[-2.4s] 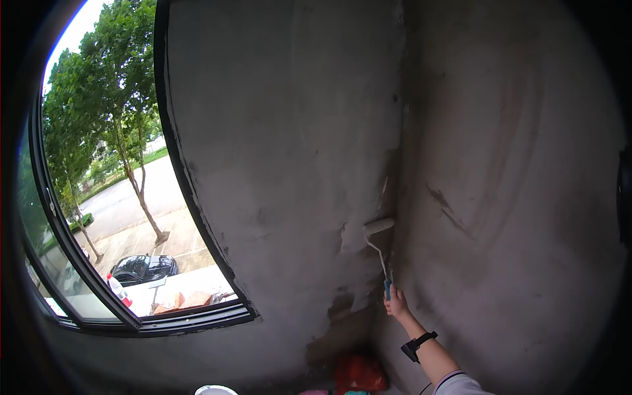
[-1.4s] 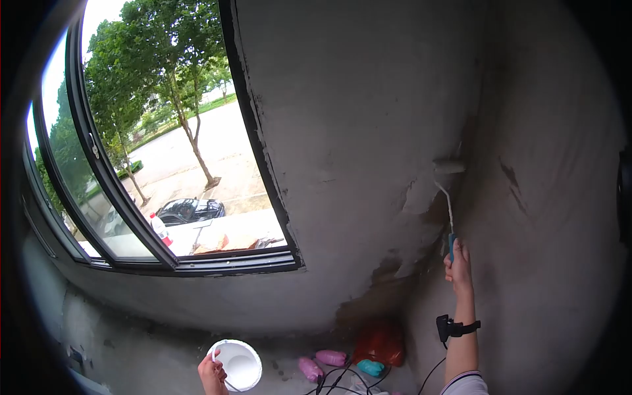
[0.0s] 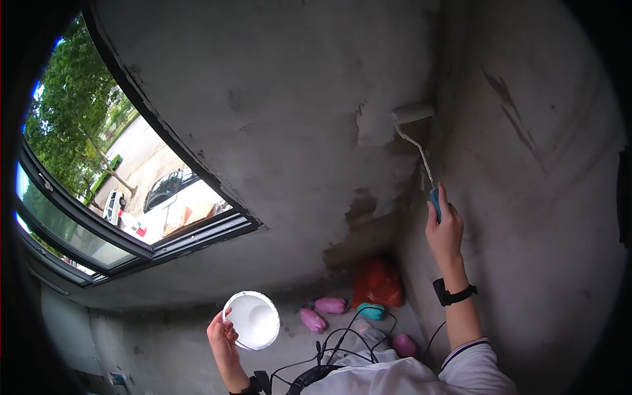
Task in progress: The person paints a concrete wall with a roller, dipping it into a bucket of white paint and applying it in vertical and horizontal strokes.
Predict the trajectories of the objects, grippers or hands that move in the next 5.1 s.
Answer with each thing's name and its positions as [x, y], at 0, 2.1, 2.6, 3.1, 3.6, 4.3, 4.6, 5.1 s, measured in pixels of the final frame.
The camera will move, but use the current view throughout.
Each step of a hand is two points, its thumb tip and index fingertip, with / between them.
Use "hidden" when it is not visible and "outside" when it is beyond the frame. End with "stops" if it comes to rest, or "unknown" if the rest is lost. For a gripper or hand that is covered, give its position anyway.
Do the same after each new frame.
small paint roller with blue handle: [423, 156] hidden [404, 42] [372, 150] [364, 180] [366, 222] [371, 232] [376, 193]
small white paint bucket: [252, 320] hidden [216, 335] [206, 346] [218, 351] [211, 352] [219, 345] [236, 342]

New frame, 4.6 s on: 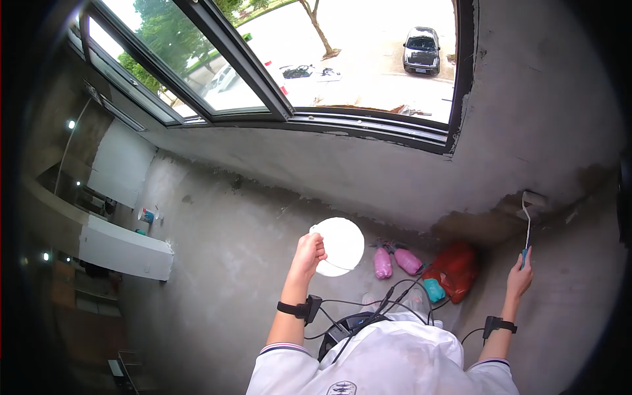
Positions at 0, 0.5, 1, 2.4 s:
small paint roller with blue handle: [528, 225] [571, 200] [553, 209] [602, 184]
small white paint bucket: [337, 246] [346, 249] [344, 244] [339, 259]
left hand: [318, 235]/[316, 241] [328, 233]/[338, 237] [322, 230]/[330, 232] [327, 249]/[328, 251]
right hand: [522, 255]/[530, 246] [559, 237]/[570, 226] [540, 242]/[552, 234] [588, 218]/[584, 224]

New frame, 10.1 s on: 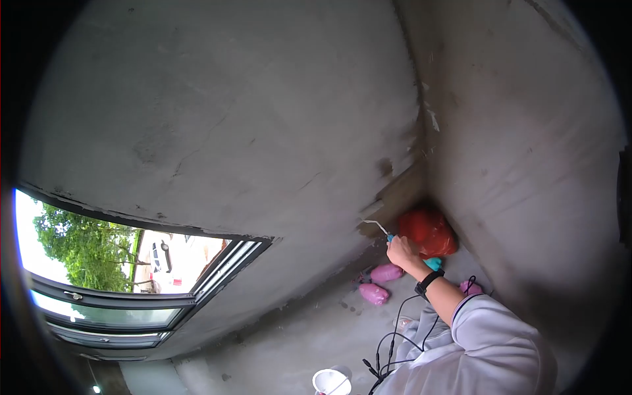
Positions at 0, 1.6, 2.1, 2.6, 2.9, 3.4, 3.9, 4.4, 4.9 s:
small paint roller with blue handle: [379, 226] hidden [398, 183] [404, 197] [404, 195] [417, 171] [412, 190] [414, 165] [414, 181]
small white paint bucket: [332, 382] hidden [321, 376] [305, 357] [300, 348] [300, 335] [303, 343] [300, 342] [307, 347]

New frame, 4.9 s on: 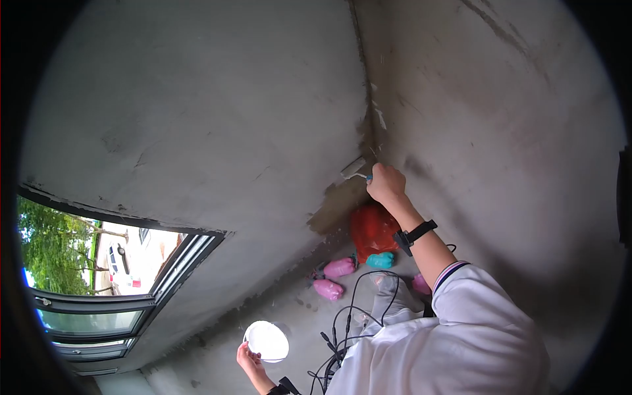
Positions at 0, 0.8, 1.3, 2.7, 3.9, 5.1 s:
small paint roller with blue handle: [359, 175] [371, 160] hidden [361, 180] [371, 167] [364, 167]
small white paint bucket: [267, 341] [276, 345] [280, 334] [258, 351] [244, 333] [191, 325]
left hand: [244, 346]/[246, 344] [250, 352]/[253, 350] [251, 340]/[253, 341] [241, 352]/[242, 350] [229, 341]/[229, 337] [190, 365]/[187, 356]
right hand: [373, 181]/[378, 177] [385, 142]/[384, 143] [368, 164]/[359, 156] [384, 191]/[390, 184] [394, 198]/[399, 190] [391, 197]/[396, 187]

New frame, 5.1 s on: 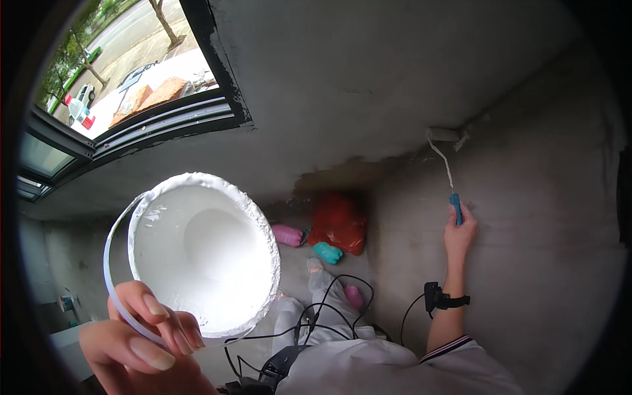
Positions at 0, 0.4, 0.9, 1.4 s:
small paint roller with blue handle: [446, 166] [425, 174] [428, 172] [448, 172]
small white paint bucket: [203, 255] [242, 270] [188, 290] [190, 312]
left hand: outside/[152, 342] [195, 322]/[187, 302] [147, 314]/[147, 297] [143, 318]/[153, 311]
right hand: [454, 207]/[459, 202] [437, 201]/[439, 198] [436, 204]/[441, 199] [450, 206]/[455, 204]

